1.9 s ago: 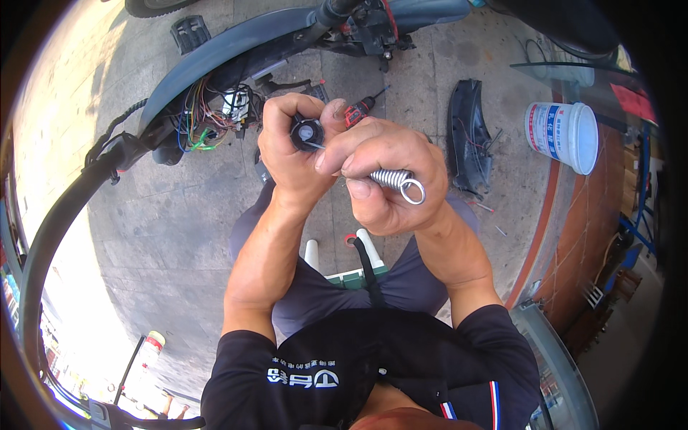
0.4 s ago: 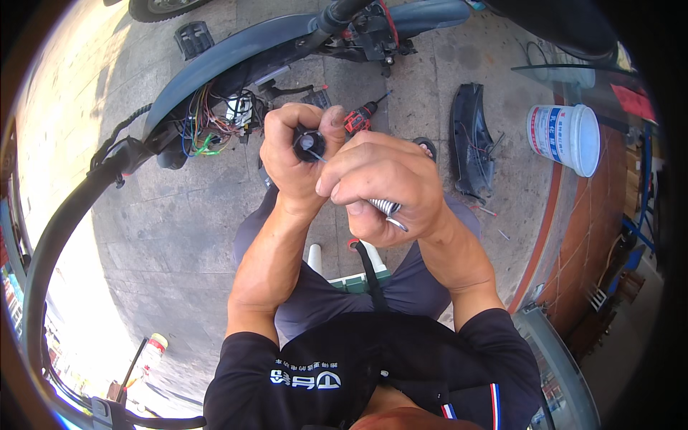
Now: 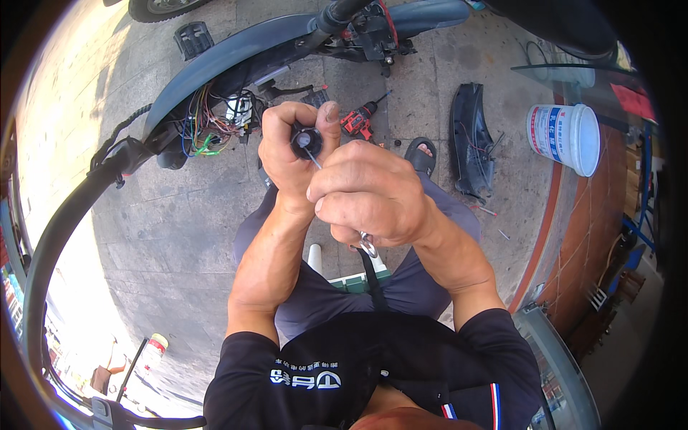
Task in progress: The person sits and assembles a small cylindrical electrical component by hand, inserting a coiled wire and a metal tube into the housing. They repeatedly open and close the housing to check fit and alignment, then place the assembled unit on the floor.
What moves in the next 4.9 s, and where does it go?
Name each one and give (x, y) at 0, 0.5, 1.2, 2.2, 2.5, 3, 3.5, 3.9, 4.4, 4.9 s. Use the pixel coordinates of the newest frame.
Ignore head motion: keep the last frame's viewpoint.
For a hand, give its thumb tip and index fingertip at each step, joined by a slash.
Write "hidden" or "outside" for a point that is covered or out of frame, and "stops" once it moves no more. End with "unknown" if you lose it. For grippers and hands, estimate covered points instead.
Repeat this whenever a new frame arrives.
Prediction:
black cylindrical switch housing: (306, 143) (323, 120) (324, 134) (307, 139) (311, 142) (290, 131) (314, 141) (296, 139) (283, 121) (308, 119)
silver coil spring with hooked ends: (365, 239) (398, 157) (402, 181) (403, 196) (386, 192) (370, 209) (375, 195) (412, 179) (412, 120) (363, 133)
left hand: (339, 106)/(306, 118) (351, 104)/(321, 97) (364, 116)/(335, 111) (343, 108)/(313, 118) (346, 112)/(319, 122) (328, 100)/(302, 117) (347, 113)/(321, 124) (338, 108)/(310, 120) (243, 95)/(292, 91) (262, 86)/(304, 109)
right hand: (319, 218)/(327, 207) (372, 161)/(371, 135) (353, 185)/(361, 162) (343, 189)/(352, 173) (335, 187)/(342, 171) (323, 188)/(321, 184) (329, 185)/(332, 169) (359, 179)/(353, 160) (373, 120)/(365, 104) (338, 139)/(343, 129)

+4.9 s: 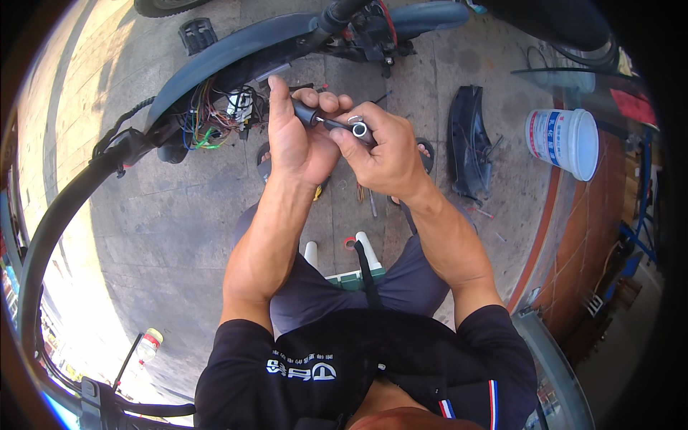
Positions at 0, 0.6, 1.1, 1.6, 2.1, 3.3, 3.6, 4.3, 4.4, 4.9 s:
black cylindrical switch housing: (306, 114) (317, 118) (312, 119) (299, 121) (322, 134) (349, 157) (366, 167) (361, 169) (364, 170) (355, 154)
left hand: (263, 81)/(303, 104) (284, 77)/(310, 105) (279, 77)/(306, 105) (333, 126)/(328, 140) (374, 134)/(365, 117) (397, 167)/(382, 152) (399, 174)/(395, 163) (399, 166)/(395, 162) (400, 166)/(396, 161) (403, 167)/(385, 145)
right hand: (335, 133)/(340, 124) (328, 136)/(339, 130) (325, 135)/(329, 135) (340, 145)/(333, 146) (344, 145)/(342, 127) (361, 160)/(341, 139) (349, 169)/(329, 140) (368, 156)/(329, 128) (368, 152)/(329, 124) (380, 137)/(338, 114)

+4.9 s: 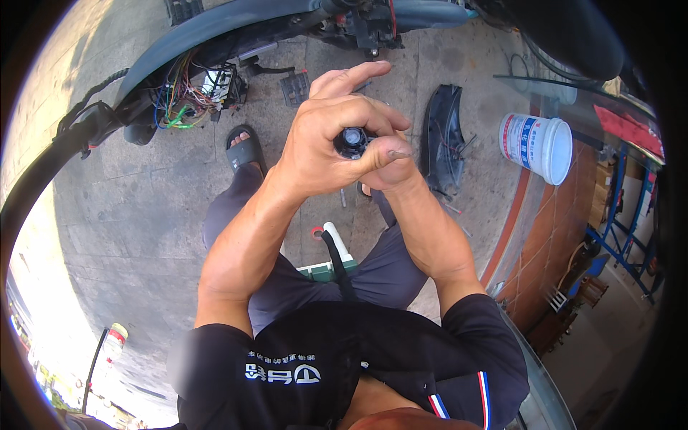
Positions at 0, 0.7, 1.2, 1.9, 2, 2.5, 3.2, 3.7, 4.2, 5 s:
black cylindrical switch housing: (351, 142) (353, 142) (349, 137) (365, 152) (360, 143) (347, 133) (344, 138) (323, 118) (315, 94) (321, 117)
silver coil spring with hooked ends: hidden hidden hidden hidden hidden hidden hidden (375, 109) (367, 117) (368, 124)
left hand: (403, 159)/(385, 135) (393, 138)/(378, 140) (387, 131)/(378, 133) (400, 149)/(385, 142) (396, 142)/(383, 135) (388, 134)/(373, 128) (384, 138)/(367, 137) (379, 121)/(363, 122) (362, 84)/(360, 91) (363, 101)/(357, 104)
right hand: (380, 126)/(334, 98) (347, 129)/(324, 108) (362, 125)/(326, 105) (387, 130)/(350, 96) (379, 133)/(344, 99) (368, 124)/(342, 103) (371, 128)/(336, 105) (371, 127)/(338, 97) (339, 125)/(339, 87) (326, 132)/(338, 108)

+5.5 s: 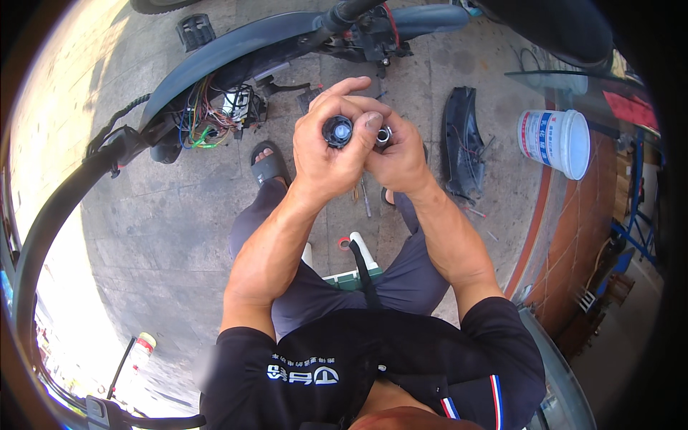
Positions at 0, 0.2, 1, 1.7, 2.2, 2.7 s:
black cylindrical switch housing: (339, 131) (327, 122) (358, 121) (379, 114) (380, 115) (368, 119)
silver coil spring with hooked ends: (383, 135) (375, 140) (401, 133) (414, 131) (423, 139) (399, 136)
left hand: (374, 117)/(369, 121) (371, 113)/(368, 117) (373, 106)/(374, 107) (391, 102)/(393, 94) (381, 101)/(394, 98) (387, 118)/(378, 98)
right hand: (346, 143)/(348, 116) (346, 151)/(346, 123) (383, 143)/(385, 122) (393, 141)/(392, 123) (397, 145)/(402, 123) (383, 139)/(387, 110)

